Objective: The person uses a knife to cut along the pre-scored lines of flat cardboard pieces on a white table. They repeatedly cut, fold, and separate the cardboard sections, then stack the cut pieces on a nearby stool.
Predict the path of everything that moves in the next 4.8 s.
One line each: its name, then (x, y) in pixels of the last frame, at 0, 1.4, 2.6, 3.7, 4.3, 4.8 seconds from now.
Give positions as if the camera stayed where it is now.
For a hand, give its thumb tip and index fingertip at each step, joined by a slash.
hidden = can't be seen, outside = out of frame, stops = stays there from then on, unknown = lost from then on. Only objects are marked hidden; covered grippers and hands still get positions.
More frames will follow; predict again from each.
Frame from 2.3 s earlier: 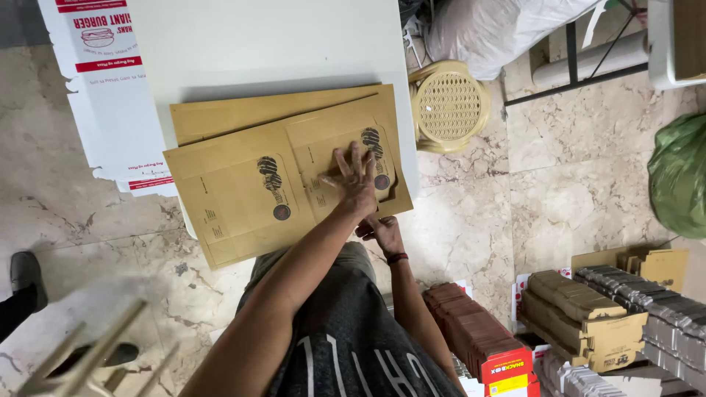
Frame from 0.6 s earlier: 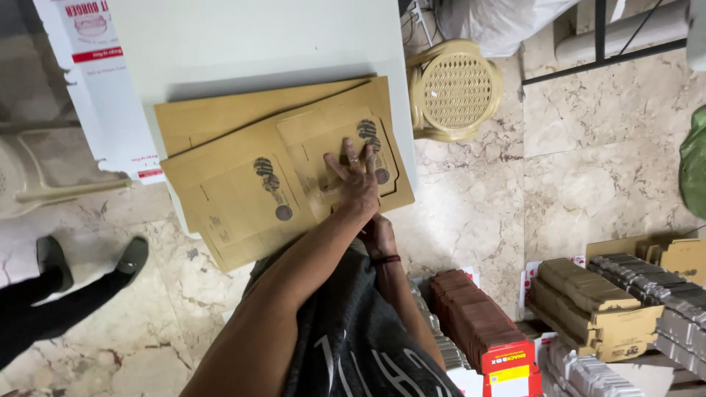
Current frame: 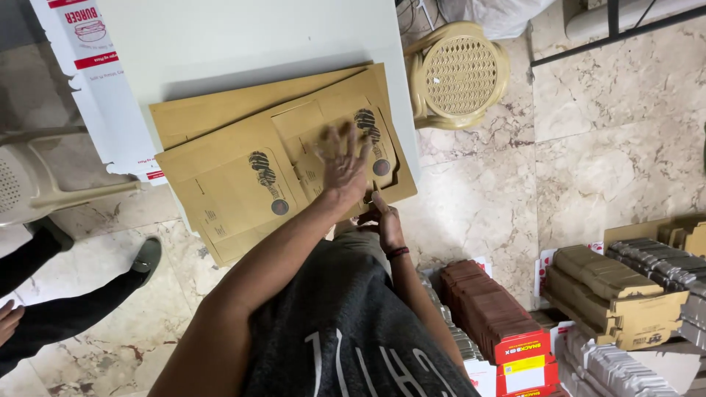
left hand: (349, 172)/(366, 140) (356, 174)/(374, 146) (328, 182)/(359, 154) (333, 180)/(358, 161) (333, 179)/(358, 161) (335, 185)/(357, 161)
right hand: (373, 193)/(362, 210) (367, 201)/(360, 209) (345, 191)/(352, 206) (362, 191)/(359, 191) (352, 187)/(352, 202) (353, 194)/(357, 196)

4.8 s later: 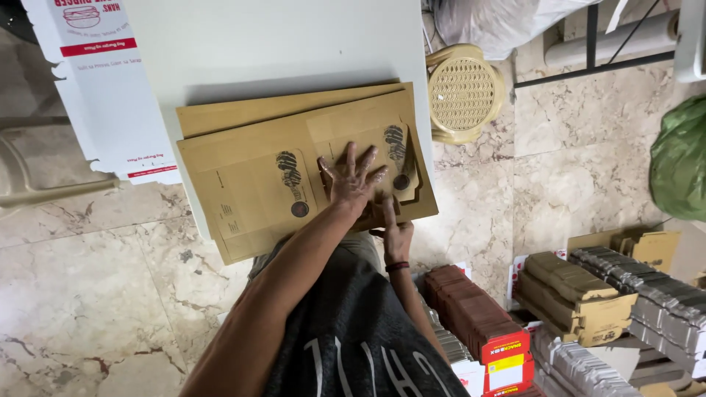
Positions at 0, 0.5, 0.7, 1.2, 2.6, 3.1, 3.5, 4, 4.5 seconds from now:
bunch of brown die-cut printed cardboard sheets: (309, 173) (305, 175) (304, 174) (305, 173) (311, 161) (310, 162) (310, 160) (312, 153) (324, 150)
left hand: (360, 189)/(382, 167) (360, 206)/(379, 167) (358, 198)/(380, 165) (356, 185)/(380, 165) (369, 224)/(395, 206) (367, 209)/(384, 184) (371, 223)/(383, 192) (264, 128)/(257, 89) (252, 109)/(248, 85)
right hand: (385, 199)/(382, 201) (395, 200)/(377, 197) (391, 196)/(378, 207) (384, 201)/(374, 202) (419, 215)/(400, 216) (396, 210)/(400, 201) (430, 208)/(407, 200) (338, 221)/(330, 224) (289, 222)/(292, 227)

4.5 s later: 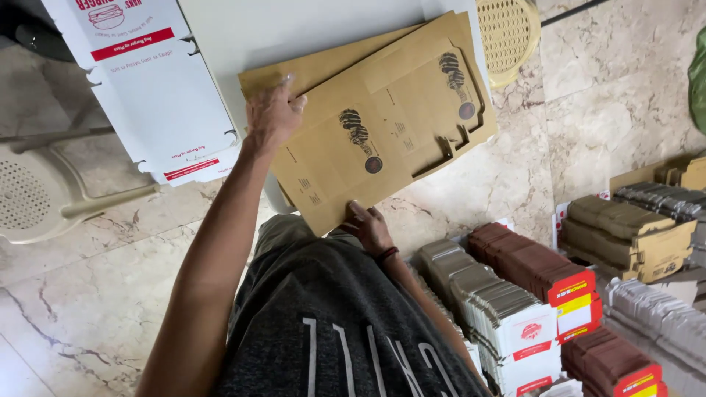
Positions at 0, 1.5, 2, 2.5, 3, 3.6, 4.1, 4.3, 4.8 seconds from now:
bunch of brown die-cut printed cardboard sheets: (376, 124) (378, 111) (373, 112) (374, 109) (380, 107) (381, 103) stops
left hand: (304, 95)/(295, 72) (321, 198)/(348, 157) (321, 180)/(347, 143) (329, 190)/(348, 143) (332, 166)/(359, 156) (329, 170)/(366, 157) (329, 171)/(363, 159) (334, 170)/(364, 158) (350, 168)/(377, 152)
right hand: (351, 200)/(352, 206) (339, 206)/(349, 211) (344, 203)/(355, 207) (343, 202)/(353, 208) (312, 210)/(317, 216) (332, 210)/(326, 211) (330, 205)/(324, 215) (335, 210)/(329, 220) (346, 189)/(346, 209)

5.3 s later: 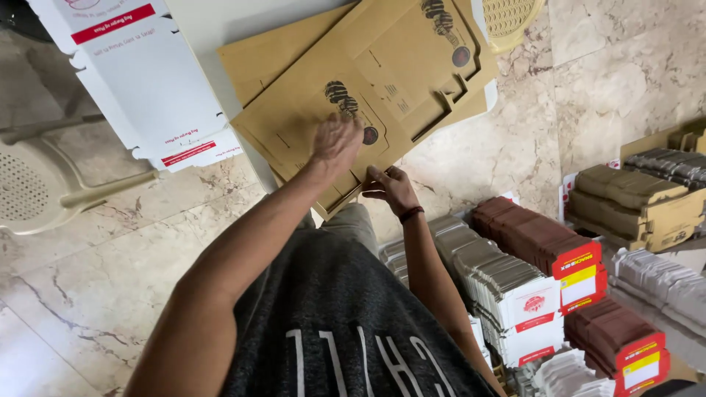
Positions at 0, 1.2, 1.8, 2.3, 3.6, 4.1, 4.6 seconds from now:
bunch of brown die-cut printed cardboard sheets: (367, 92) (363, 80) (359, 89) (362, 82) (355, 81) stops
left hand: (345, 143)/(350, 123) (343, 155)/(352, 104) (341, 155)/(358, 111) (328, 179)/(348, 125) (335, 147)/(353, 112) (357, 148)/(351, 89) (342, 139)/(351, 90)
right hand: (367, 165)/(369, 172) (354, 175)/(356, 192) (351, 178)/(353, 195) (345, 164)/(352, 184) (340, 162)/(343, 182) (353, 164)/(346, 184) (350, 160)/(352, 180)

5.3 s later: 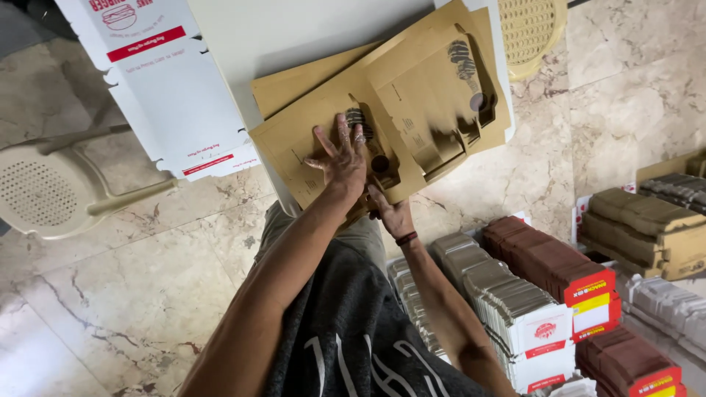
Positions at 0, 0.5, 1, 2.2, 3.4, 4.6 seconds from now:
bunch of brown die-cut printed cardboard sheets: (381, 116) (382, 119) (379, 117) (380, 119) (377, 137) (364, 123)
left hand: (353, 174)/(356, 128) (353, 179)/(358, 129) (353, 179)/(358, 128) (347, 178)/(355, 130) (383, 101)/(384, 67) (465, 155)/(482, 96)
right hand: (369, 186)/(368, 189) (372, 184)/(376, 189) (372, 187)/(375, 183) (386, 169)/(381, 179) (405, 189)/(396, 197) (457, 172)/(446, 155)

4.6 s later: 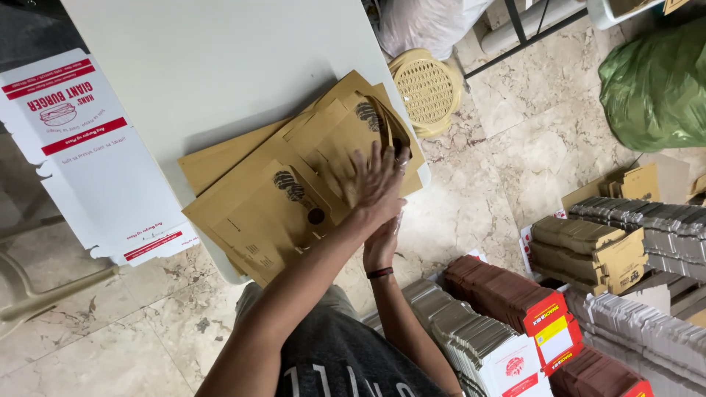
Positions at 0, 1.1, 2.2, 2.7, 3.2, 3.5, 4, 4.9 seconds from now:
bunch of brown die-cut printed cardboard sheets: (308, 180) (304, 177) (309, 184) (366, 191) (316, 198) (294, 218) (289, 224) (283, 225)
left hand: (401, 195)/(403, 144) (390, 160)/(388, 137) (345, 99)/(340, 67) (356, 118)/(332, 117) (242, 267)/(241, 258) (254, 296)/(255, 289) (309, 288)/(307, 281) (361, 229)/(362, 188)
right hand: (399, 210)/(387, 196) (374, 173)/(368, 176) (298, 260)/(293, 255) (370, 278)/(369, 260) (408, 167)/(420, 169) (337, 154)/(337, 135) (404, 211)/(407, 213) (370, 172)/(385, 175)

